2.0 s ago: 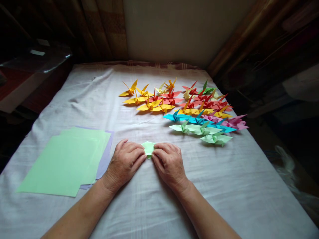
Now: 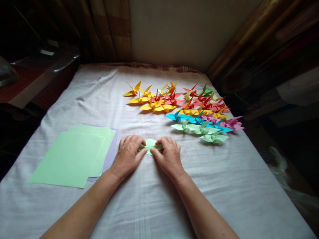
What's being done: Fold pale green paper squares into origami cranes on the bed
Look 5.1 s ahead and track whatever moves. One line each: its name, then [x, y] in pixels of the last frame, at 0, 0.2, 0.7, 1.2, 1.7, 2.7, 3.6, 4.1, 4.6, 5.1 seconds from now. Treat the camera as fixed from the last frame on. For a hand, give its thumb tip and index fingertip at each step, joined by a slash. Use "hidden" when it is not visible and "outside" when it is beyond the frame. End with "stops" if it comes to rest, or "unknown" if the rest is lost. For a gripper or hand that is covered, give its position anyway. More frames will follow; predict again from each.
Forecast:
left hand: [145, 149]/[144, 148] [143, 149]/[144, 148] [146, 154]/[150, 150] [150, 156]/[149, 147] [146, 154]/[151, 148] [147, 160]/[150, 156] [147, 159]/[148, 158] [146, 155]/[147, 155] [148, 156]/[151, 153] [148, 154]/[150, 153]
right hand: [154, 148]/[156, 146] [158, 148]/[157, 147] [159, 149]/[159, 147] [157, 160]/[154, 161] [158, 151]/[150, 143] [154, 159]/[151, 158] [153, 160]/[149, 158] [153, 154]/[153, 157] [153, 153]/[154, 155] [153, 153]/[155, 154]

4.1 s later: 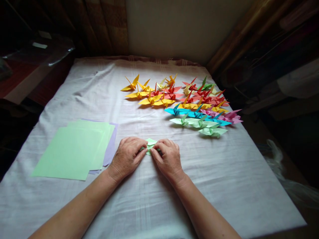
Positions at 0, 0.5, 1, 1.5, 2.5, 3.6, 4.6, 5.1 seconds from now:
partly folded pale green origami paper: [150, 145] [150, 145] [150, 145] [151, 147] [154, 146] [152, 142] [143, 144] [149, 143]
left hand: [146, 149]/[147, 149] [147, 149]/[150, 147] [147, 148]/[149, 147] [146, 148]/[150, 147] [148, 155]/[146, 152] [147, 148]/[147, 151] [126, 155]/[123, 146] [143, 154]/[147, 144]
right hand: [152, 148]/[153, 151] [153, 147]/[154, 149] [152, 147]/[154, 148] [159, 147]/[156, 149] [161, 148]/[159, 143] [161, 142]/[158, 136] [151, 141]/[148, 139] [155, 138]/[152, 136]

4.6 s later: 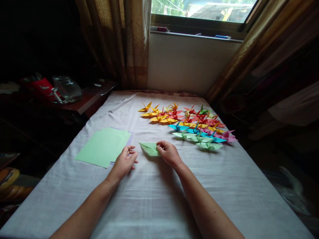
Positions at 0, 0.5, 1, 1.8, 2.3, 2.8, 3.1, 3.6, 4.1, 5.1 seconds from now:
left hand: [138, 153]/[136, 147] [150, 157]/[154, 150] [153, 154]/[153, 153] [152, 150]/[151, 152] [151, 151]/[151, 152] [152, 150]/[150, 152] [151, 150]/[149, 152] [151, 150]/[149, 152] [151, 151]/[150, 151] [146, 152]/[155, 152]
right hand: [157, 147]/[155, 146] [161, 145]/[159, 144] [156, 155]/[156, 154] [157, 152]/[158, 157] [157, 152]/[158, 155] [158, 151]/[158, 154] [159, 151]/[158, 154] [158, 151]/[158, 153] [158, 151]/[160, 151] [164, 152]/[162, 154]

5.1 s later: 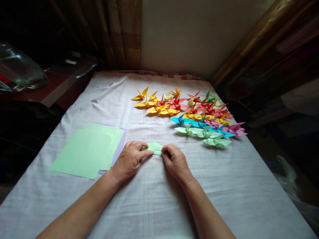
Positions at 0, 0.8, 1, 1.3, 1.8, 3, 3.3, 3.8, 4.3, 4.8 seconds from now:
left hand: [143, 153]/[153, 153] [149, 153]/[150, 153] [150, 154]/[150, 153] [158, 165]/[154, 150] [147, 157]/[155, 151] [149, 154]/[149, 155] [149, 153]/[149, 154] [150, 153]/[150, 151] [151, 153]/[152, 153] [148, 154]/[152, 153]
right hand: [164, 152]/[162, 155] [162, 152]/[159, 149] [163, 152]/[160, 150] [160, 157]/[155, 155] [157, 158]/[153, 155] [158, 152]/[159, 155] [158, 152]/[159, 155] [158, 152]/[159, 154] [157, 152]/[158, 152] [161, 153]/[160, 154]

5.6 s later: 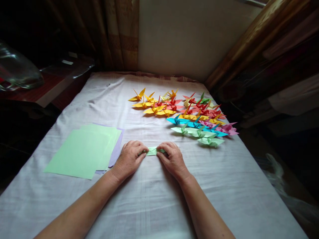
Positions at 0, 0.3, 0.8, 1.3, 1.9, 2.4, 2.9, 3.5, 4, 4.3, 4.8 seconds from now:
partly folded pale green origami paper: [152, 151] [153, 151] [152, 150] [151, 151] [150, 151] [150, 151] [150, 152] [144, 143] [151, 145] stops
left hand: [145, 153]/[148, 153] [148, 155]/[152, 155] [149, 156]/[151, 153] [148, 154]/[149, 153] [146, 151]/[149, 149] [147, 151]/[147, 151] [147, 151]/[149, 149] [141, 143]/[142, 143] [148, 151]/[148, 150] [149, 150]/[148, 150] [150, 154]/[148, 153]
right hand: [159, 152]/[157, 151] [159, 153]/[154, 151] [154, 153]/[152, 153] [154, 150]/[154, 152] [154, 148]/[152, 148] [154, 149]/[153, 151] [154, 150]/[153, 153] [163, 146]/[161, 143] [153, 150]/[152, 155] [154, 149]/[154, 152] [153, 152]/[155, 146]

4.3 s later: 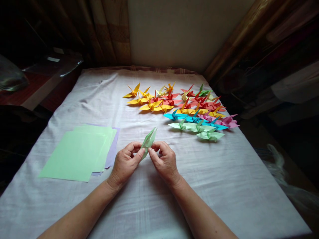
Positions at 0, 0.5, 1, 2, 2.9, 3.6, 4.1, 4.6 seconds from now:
partly folded pale green origami paper: [148, 143] [149, 144] [150, 150] [150, 147] [146, 148] [148, 146] [148, 146] [146, 149]
left hand: [146, 149]/[145, 149] [146, 153]/[146, 151] [146, 153]/[145, 155] [140, 153]/[146, 150] [135, 165]/[140, 152] [143, 153]/[146, 151] stops
right hand: [151, 148]/[151, 150] [149, 151]/[151, 144] [152, 148]/[154, 151] [161, 144]/[159, 141] [154, 157]/[155, 143] [153, 156]/[155, 142] [159, 157]/[154, 144] [155, 156]/[148, 147]

